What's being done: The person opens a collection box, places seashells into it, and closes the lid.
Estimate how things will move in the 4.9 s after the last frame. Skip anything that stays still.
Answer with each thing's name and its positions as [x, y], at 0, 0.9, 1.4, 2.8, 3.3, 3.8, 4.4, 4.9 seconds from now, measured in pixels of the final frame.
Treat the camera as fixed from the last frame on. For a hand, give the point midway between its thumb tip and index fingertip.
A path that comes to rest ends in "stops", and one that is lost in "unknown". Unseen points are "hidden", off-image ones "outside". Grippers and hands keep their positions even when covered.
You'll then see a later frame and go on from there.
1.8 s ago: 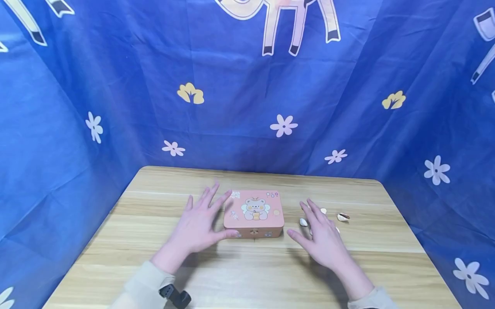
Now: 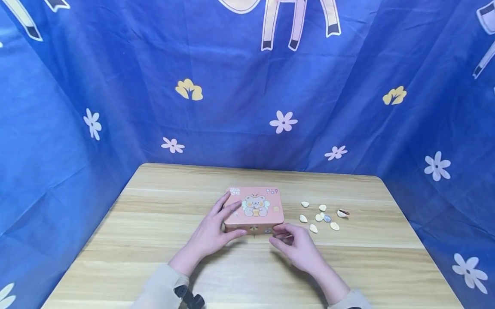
left hand: [230, 217] [230, 217] [230, 216] [230, 216] [230, 215] [227, 209] [221, 200] [216, 197]
right hand: [258, 236] [247, 237] [243, 237] [241, 235] [242, 234] [242, 230] [243, 223] [243, 218]

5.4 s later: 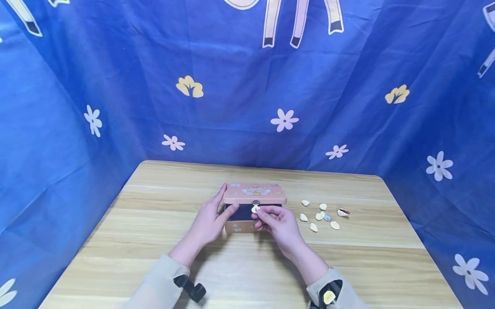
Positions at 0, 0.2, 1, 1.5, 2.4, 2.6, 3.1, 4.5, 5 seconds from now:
pink tin box with hinged lid: [254, 207] [255, 207] [255, 207] [254, 206] [254, 200] [254, 198] [254, 196] stops
left hand: [217, 193] [218, 191] [217, 184] [217, 182] [217, 178] [217, 177] [219, 175] stops
right hand: [243, 213] [245, 211] [273, 193] [266, 192] [264, 183] [263, 182] [263, 179] [260, 174] [260, 175]

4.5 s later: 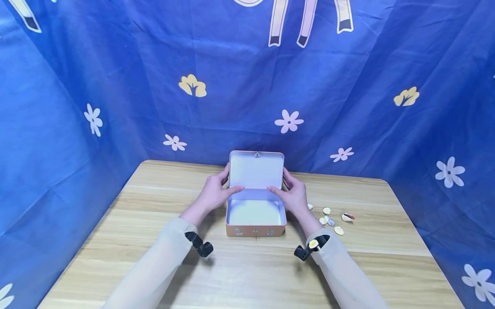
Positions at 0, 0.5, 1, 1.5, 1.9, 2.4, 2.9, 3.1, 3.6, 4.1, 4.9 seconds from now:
left hand: [223, 174] [223, 173] [224, 173] [224, 175] [223, 176] [225, 177] [225, 178] [225, 178] [225, 178] [220, 176] [221, 192]
right hand: [263, 177] [263, 177] [263, 177] [263, 178] [263, 179] [262, 180] [262, 181] [261, 181] [262, 182] [265, 182] [273, 193]

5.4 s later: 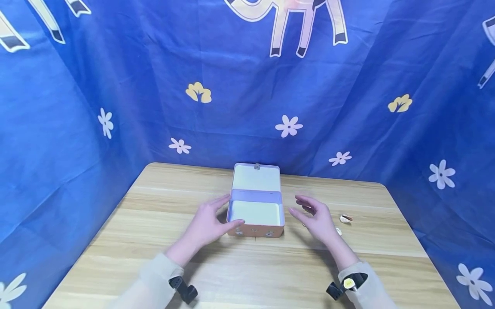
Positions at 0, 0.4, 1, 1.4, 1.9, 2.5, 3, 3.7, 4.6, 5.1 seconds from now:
small white seashell: hidden hidden [306, 221] [306, 221] [306, 221] [306, 221] [305, 216] [299, 204] [280, 199] [268, 199]
right hand: [280, 204] [285, 210] [294, 216] [295, 219] [292, 221] [289, 223] [290, 217] [283, 205] [263, 201] [252, 201]

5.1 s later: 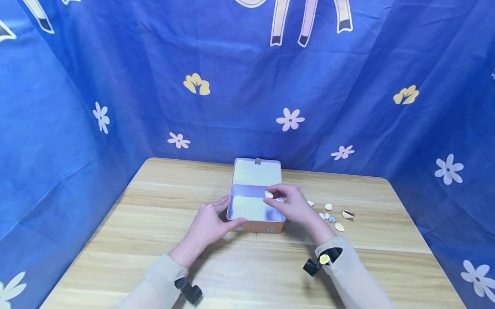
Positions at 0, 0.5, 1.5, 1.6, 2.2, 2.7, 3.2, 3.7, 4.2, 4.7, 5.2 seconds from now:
small white seashell: [268, 194] [263, 195] [255, 200] [255, 200] [253, 203] stops
right hand: [252, 196] [246, 197] [239, 202] [238, 202] [250, 196] [276, 192] [294, 196] [298, 201] stops

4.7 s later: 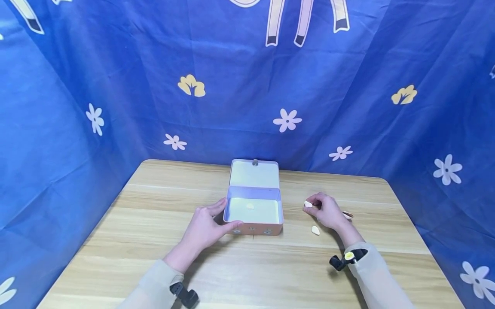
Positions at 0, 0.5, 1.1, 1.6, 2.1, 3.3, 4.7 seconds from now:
small white seashell: [308, 203] [308, 201] [304, 200] [296, 198] [283, 196] [258, 199] [252, 208]
right hand: [293, 206] [293, 202] [287, 201] [279, 199] [266, 198] [241, 202] [252, 198]

